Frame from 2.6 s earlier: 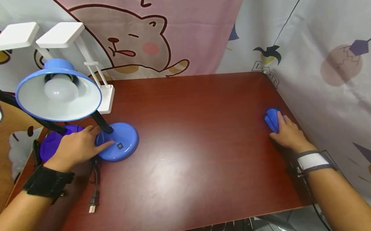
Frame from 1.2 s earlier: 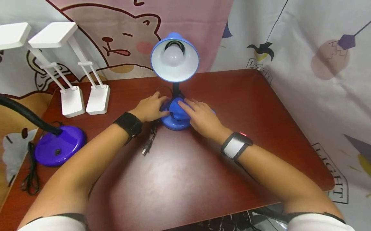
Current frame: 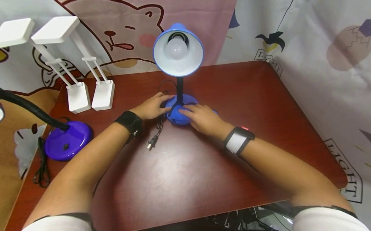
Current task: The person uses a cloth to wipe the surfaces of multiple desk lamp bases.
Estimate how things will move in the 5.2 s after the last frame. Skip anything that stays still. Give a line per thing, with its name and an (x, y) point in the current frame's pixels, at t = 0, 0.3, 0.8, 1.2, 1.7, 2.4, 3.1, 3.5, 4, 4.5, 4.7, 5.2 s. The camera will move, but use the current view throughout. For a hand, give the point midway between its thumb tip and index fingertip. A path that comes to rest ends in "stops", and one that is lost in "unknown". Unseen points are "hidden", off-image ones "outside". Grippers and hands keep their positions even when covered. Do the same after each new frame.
blue cloth with dark trim: (186, 115) (189, 122) (193, 96) (196, 109) (193, 111) (175, 114) (158, 94) (167, 111) (167, 110) (174, 119) (163, 117) (124, 103)
left hand: (172, 102) (173, 102) (172, 102) (172, 102) (172, 103) (164, 117) (156, 92) (165, 109) (167, 108) (172, 122) (162, 113) (116, 98)
right hand: (183, 116) (187, 123) (195, 96) (197, 109) (196, 111) (173, 106) (180, 108) (181, 111) (181, 112) (183, 112) (181, 112) (164, 116)

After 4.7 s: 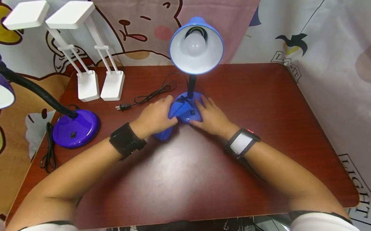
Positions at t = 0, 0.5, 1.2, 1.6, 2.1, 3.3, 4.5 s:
blue gooseneck desk lamp: (192, 79) (193, 79) (238, 64) (288, 51) (294, 51) stops
blue cloth with dark trim: (173, 115) (135, 97) (146, 99) (154, 101) (159, 100) (211, 90) (211, 91)
white folding desk lamp: (101, 47) (101, 47) (101, 47) (101, 47) (101, 47) (103, 48) (186, 76)
left hand: (172, 111) (127, 91) (138, 93) (146, 96) (153, 95) (122, 82) (189, 111)
right hand: (191, 111) (174, 114) (213, 99) (254, 90) unknown

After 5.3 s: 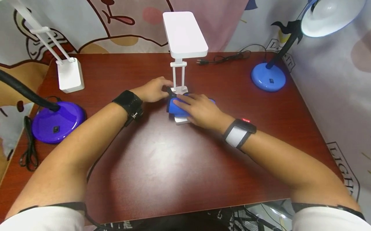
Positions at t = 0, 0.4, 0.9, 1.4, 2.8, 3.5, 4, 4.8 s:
blue cloth with dark trim: (185, 106) (186, 107) (186, 122) (192, 123) (194, 112) (192, 110) (180, 99) (143, 75)
left hand: (172, 91) (173, 91) (175, 91) (176, 93) (176, 93) (175, 90) (168, 97) (139, 69)
right hand: (180, 110) (181, 111) (178, 125) (183, 126) (193, 107) (193, 110) (173, 89) (165, 111)

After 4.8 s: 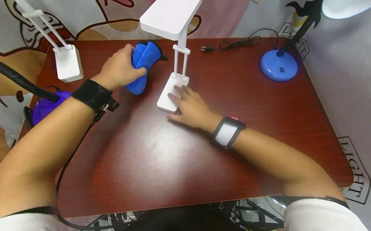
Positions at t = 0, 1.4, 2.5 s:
blue cloth with dark trim: (143, 64) (152, 87) (176, 71)
left hand: (139, 58) (153, 77) (176, 67)
right hand: (166, 103) (174, 105) (175, 107)

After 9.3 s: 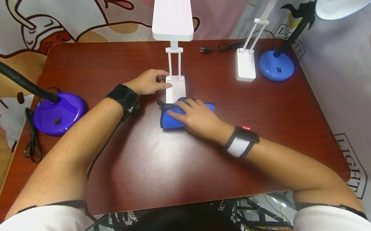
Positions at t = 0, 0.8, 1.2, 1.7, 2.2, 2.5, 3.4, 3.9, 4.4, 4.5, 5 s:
blue cloth with dark trim: (183, 115) (192, 82) (195, 104) (195, 106) (182, 89) (163, 86) (157, 93) (157, 92) (153, 96) (146, 79) (175, 67)
left hand: (169, 79) (169, 79) (169, 80) (169, 79) (160, 74) (160, 77) (160, 83) (159, 82) (152, 84) (143, 68) (168, 55)
right hand: (176, 119) (192, 66) (189, 87) (189, 91) (178, 75) (163, 69) (172, 101) stops

